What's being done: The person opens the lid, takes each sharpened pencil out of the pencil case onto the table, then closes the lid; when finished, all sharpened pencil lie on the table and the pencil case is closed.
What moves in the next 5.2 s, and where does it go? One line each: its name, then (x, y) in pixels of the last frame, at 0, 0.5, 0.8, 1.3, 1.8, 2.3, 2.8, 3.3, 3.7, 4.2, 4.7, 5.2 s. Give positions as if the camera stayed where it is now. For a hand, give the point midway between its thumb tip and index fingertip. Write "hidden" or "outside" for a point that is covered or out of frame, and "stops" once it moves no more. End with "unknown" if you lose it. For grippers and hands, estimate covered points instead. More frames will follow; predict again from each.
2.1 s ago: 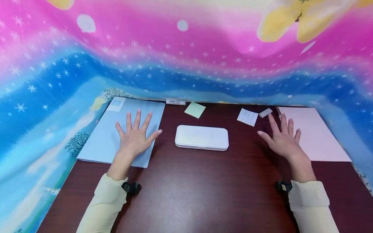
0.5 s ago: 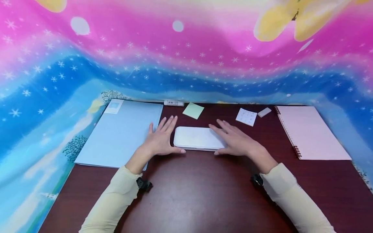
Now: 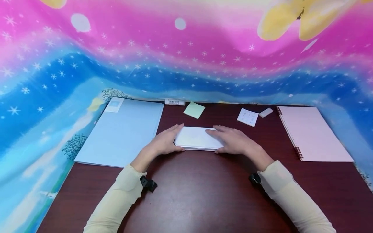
white hinged pencil case: (200, 138) (201, 139) (201, 132) stops
teal pencil: hidden hidden hidden hidden hidden (198, 136) (200, 134) (220, 128) (236, 126) (250, 127) (251, 131) (251, 132)
right hand: (207, 141) (209, 137) (213, 117) (211, 117) (214, 121) (208, 136) (211, 134) (232, 128) (248, 127) (262, 128) (261, 132) (253, 129)

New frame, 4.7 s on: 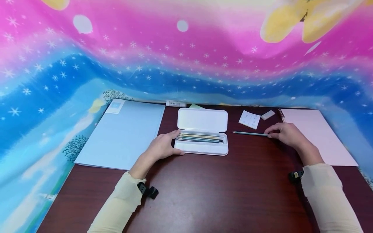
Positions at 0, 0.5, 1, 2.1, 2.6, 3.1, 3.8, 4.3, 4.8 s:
yellow pencil: hidden hidden (200, 135) (200, 136) (217, 130) (236, 128) (251, 133) stops
right hand: (263, 134) (255, 131) (222, 131) (207, 137) (228, 130) (247, 129) (261, 134) stops

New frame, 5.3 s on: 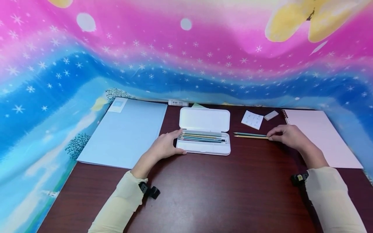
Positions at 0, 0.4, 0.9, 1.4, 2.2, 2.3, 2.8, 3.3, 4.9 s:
teal pencil: hidden hidden hidden (202, 136) (205, 134) (208, 134) (226, 134) (246, 134) (257, 136)
right hand: (264, 137) (259, 133) (230, 132) (217, 140) (222, 137) (224, 136) (241, 135) (260, 136) (263, 134)

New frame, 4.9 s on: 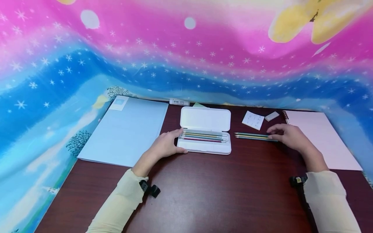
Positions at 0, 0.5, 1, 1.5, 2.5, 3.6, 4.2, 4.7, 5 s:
light blue pencil: hidden hidden (203, 136) (203, 136) (209, 132) (251, 135) (260, 139) stops
right hand: (264, 134) (225, 134) (212, 140) (213, 141) (225, 133) (263, 136) (271, 141) stops

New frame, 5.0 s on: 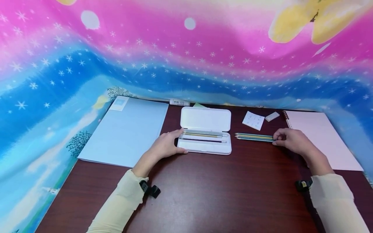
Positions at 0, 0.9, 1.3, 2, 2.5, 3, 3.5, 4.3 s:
red pencil: (204, 140) (204, 140) (204, 140) (203, 138) (203, 138) (213, 133) (241, 132) (258, 140)
right hand: (270, 142) (228, 136) (216, 140) (212, 143) (213, 141) (228, 135) (251, 136) (268, 143)

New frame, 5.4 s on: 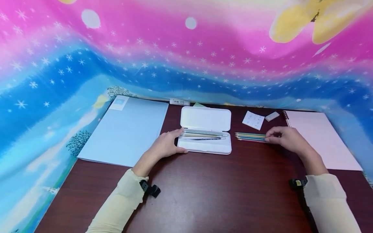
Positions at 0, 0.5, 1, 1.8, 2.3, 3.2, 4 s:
thin dark pencil: (206, 139) (206, 139) (206, 140) (205, 140) (211, 137) (248, 134) (259, 139)
right hand: (261, 139) (227, 137) (210, 143) (212, 143) (223, 137) (261, 135) (270, 141)

